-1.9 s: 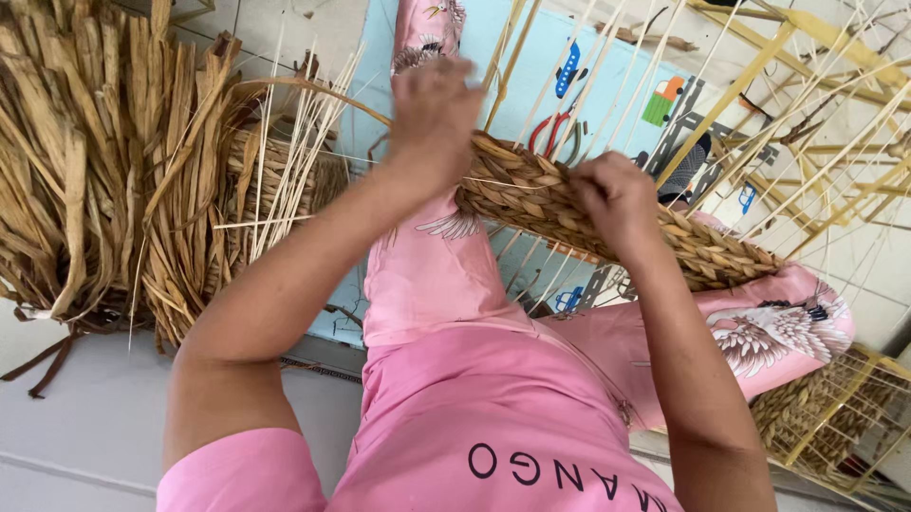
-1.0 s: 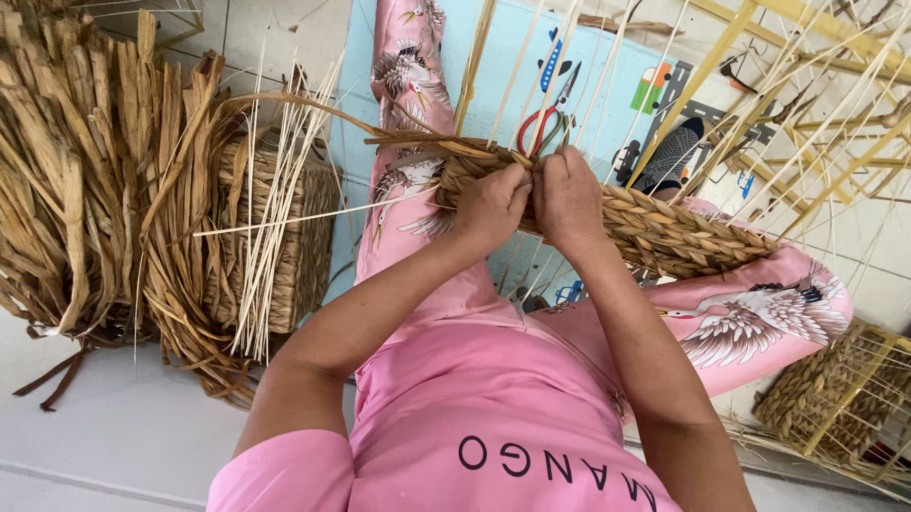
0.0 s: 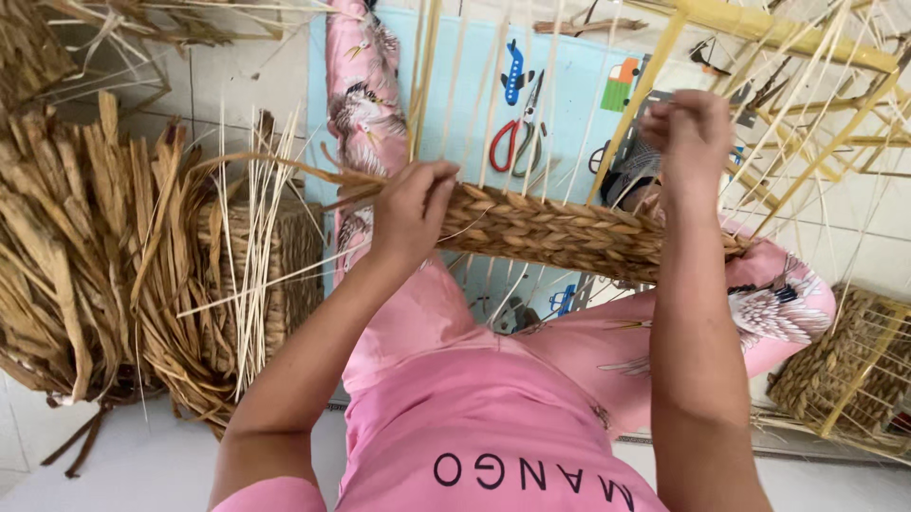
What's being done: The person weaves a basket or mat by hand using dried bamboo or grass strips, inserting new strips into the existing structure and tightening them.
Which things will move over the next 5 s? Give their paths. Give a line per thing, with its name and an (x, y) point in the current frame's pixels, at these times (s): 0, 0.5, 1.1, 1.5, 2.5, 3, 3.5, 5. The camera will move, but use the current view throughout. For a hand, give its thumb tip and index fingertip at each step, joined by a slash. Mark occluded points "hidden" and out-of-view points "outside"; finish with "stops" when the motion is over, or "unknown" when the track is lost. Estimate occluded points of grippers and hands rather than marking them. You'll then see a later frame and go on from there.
partly woven basket on a yellow frame: (576, 232) (574, 189) (575, 170) (588, 200) (585, 236) (580, 240) (579, 214) (569, 246)
scissors with red and green handles: (522, 131) (522, 131) (537, 126) (627, 100) (563, 246) (567, 249) outside hidden
left hand: (451, 179)/(453, 167) (432, 176)/(439, 161) (492, 160)/(503, 143) (563, 211)/(566, 202) (503, 233)/(488, 221) (491, 246)/(493, 241) (490, 286)/(484, 230) (392, 182)/(391, 176)
right hand: (678, 109)/(677, 96) (549, 96)/(554, 101) (542, 101)/(551, 104) (645, 112)/(651, 103) (540, 283)/(590, 246) (569, 280)/(594, 247) (874, 297)/outside (443, 197)/(441, 188)

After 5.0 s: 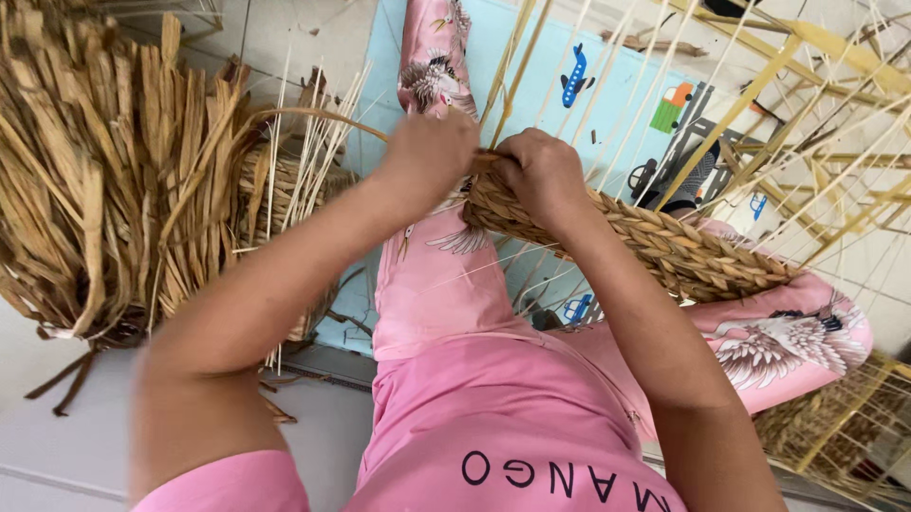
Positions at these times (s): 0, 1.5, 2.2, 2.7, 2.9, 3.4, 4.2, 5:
left hand: (450, 142)/(450, 135) (502, 108)/(499, 103) (455, 96)/(451, 85) (423, 91)/(445, 113) (478, 108)/(479, 109) (469, 133)/(469, 124) (475, 128)/(471, 128) (494, 123)/(491, 116)
right hand: (501, 165)/(500, 155) (503, 133)/(512, 137) (503, 144)/(496, 134) (504, 138)/(510, 127) (504, 137)/(509, 125) (499, 148)/(498, 123) (509, 166)/(501, 147) (498, 185)/(487, 159)

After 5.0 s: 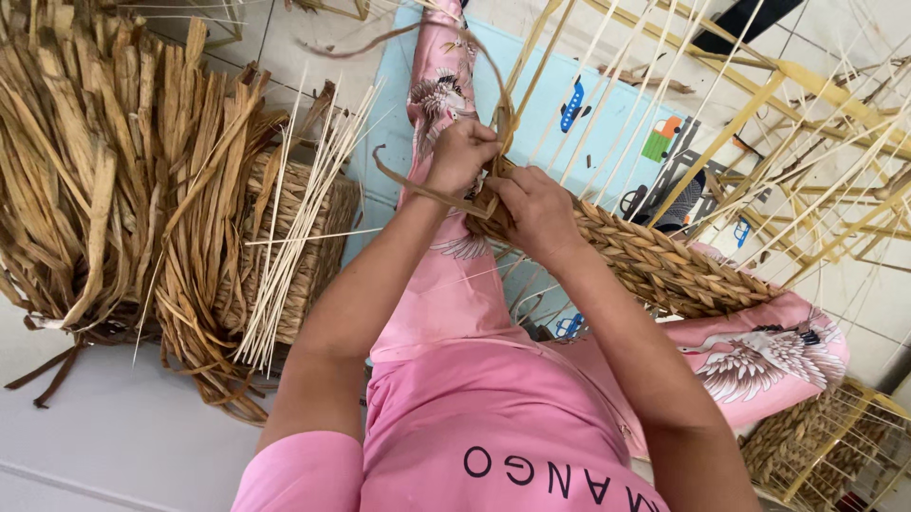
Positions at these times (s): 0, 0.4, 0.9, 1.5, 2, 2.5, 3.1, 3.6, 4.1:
partly woven basket on a yellow frame: (619, 249) (618, 247) (617, 245) (613, 255) (627, 259) stops
left hand: (497, 145)/(494, 139) (501, 144)/(515, 150) (502, 150)/(506, 154) (501, 162)/(506, 160) (523, 169)/(520, 168) (520, 160)/(516, 156) (524, 172)/(524, 170) (529, 179)/(534, 175) (529, 178)/(536, 175)
right hand: (501, 205)/(492, 180) (531, 155)/(516, 138) (512, 180)/(519, 168) (595, 377)/(588, 308) (525, 199)/(538, 175) (535, 173)/(540, 165) (581, 186)/(594, 158) (570, 219)/(584, 215) (600, 182)/(599, 176)

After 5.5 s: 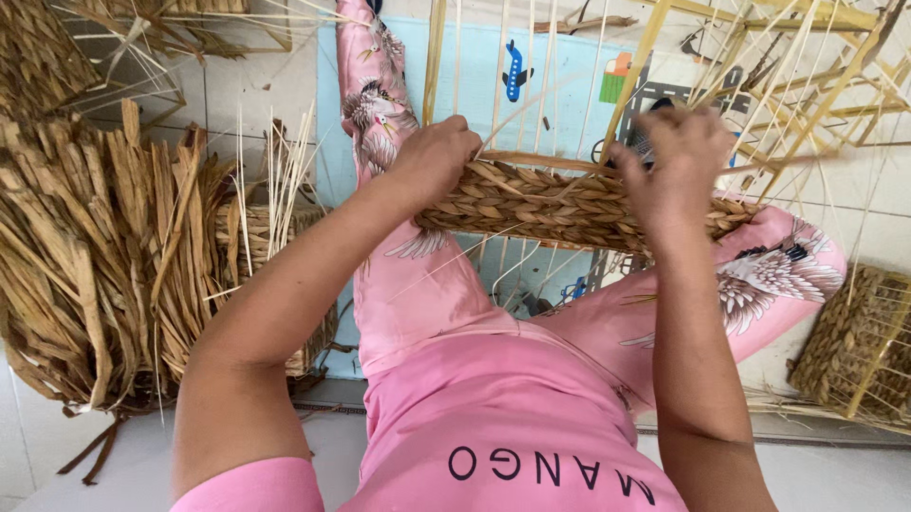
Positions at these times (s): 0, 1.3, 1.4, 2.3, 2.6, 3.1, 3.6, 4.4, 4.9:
left hand: (462, 157)/(470, 155) (472, 164)/(477, 156) (473, 159)/(480, 149) (475, 154)/(477, 154) (477, 156)/(479, 151) (480, 160)/(486, 155) (476, 156)/(478, 145) (483, 154)/(484, 146) (488, 159)/(481, 153)
right hand: (604, 154)/(626, 121) (515, 167)/(516, 160) (501, 187)/(504, 177) (490, 185)/(501, 169) (526, 131)/(526, 127) (513, 229)/(513, 218) (485, 171)/(485, 158) (525, 154)/(506, 161) (547, 159)/(560, 127)

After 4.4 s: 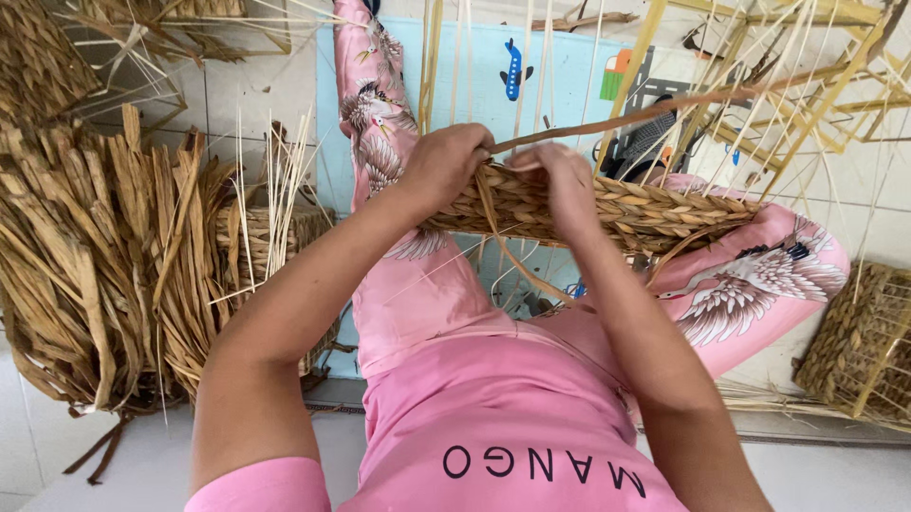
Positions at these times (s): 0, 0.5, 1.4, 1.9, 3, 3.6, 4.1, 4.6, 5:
partly woven basket on a yellow frame: (584, 209) (579, 208) (555, 206) (549, 202) (560, 196) (560, 196) (560, 196) (570, 198) (581, 206)
long wide dried grass strip: hidden hidden hidden (191, 227) (362, 171) (453, 172) (554, 155) (616, 186) (655, 213)
left hand: (487, 153)/(488, 144) (492, 157)/(485, 151) (221, 255)/(209, 252) (208, 251)/(201, 249) (378, 176)/(387, 174) (265, 101)/(271, 99) (379, 144)/(358, 92) (498, 180)/(489, 174) (485, 149)/(479, 131)
right hand: (529, 153)/(510, 160) (551, 158)/(564, 125) (576, 186)/(583, 184) (562, 198)/(570, 191) (471, 220)/(474, 187) (584, 207)/(570, 205) (701, 161)/(680, 176) (601, 182)/(608, 176) (532, 190)/(538, 186)

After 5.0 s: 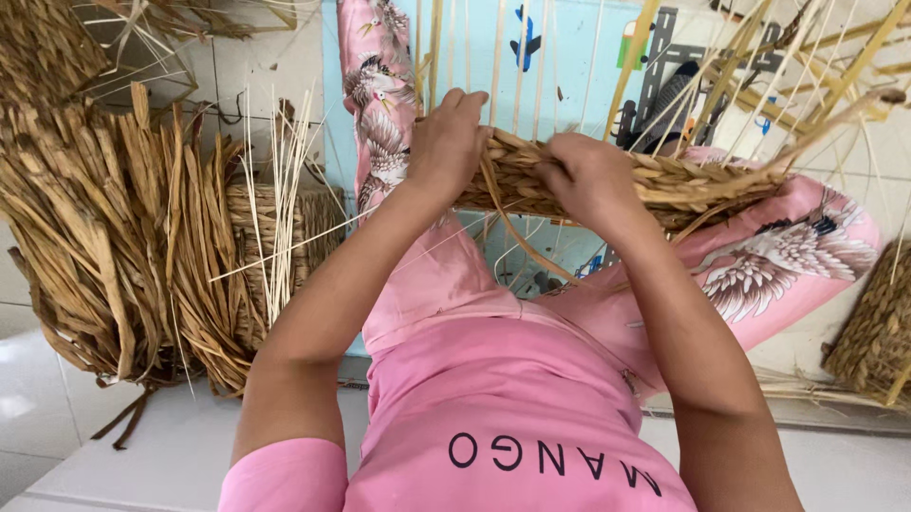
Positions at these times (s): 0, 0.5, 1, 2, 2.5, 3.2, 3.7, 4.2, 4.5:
long wide dried grass strip: (669, 188) (695, 159) (680, 154) (647, 178) (601, 203) (608, 205) (679, 150) (684, 127) (685, 151)
left hand: (492, 124)/(485, 104) (484, 156)/(483, 150) (493, 117)/(501, 99) (510, 127)/(507, 113) (509, 129)/(515, 124) (516, 124)/(525, 113) (526, 146)/(529, 137) (535, 152)/(526, 131) (534, 152)/(527, 135)
right hand: (540, 166)/(547, 161) (497, 141)/(504, 130) (507, 173)/(521, 154) (557, 99)/(547, 119) (611, 126)/(691, 60) (609, 174)/(618, 159) (572, 151)/(581, 138) (582, 87)/(589, 87) (541, 121)/(532, 116)

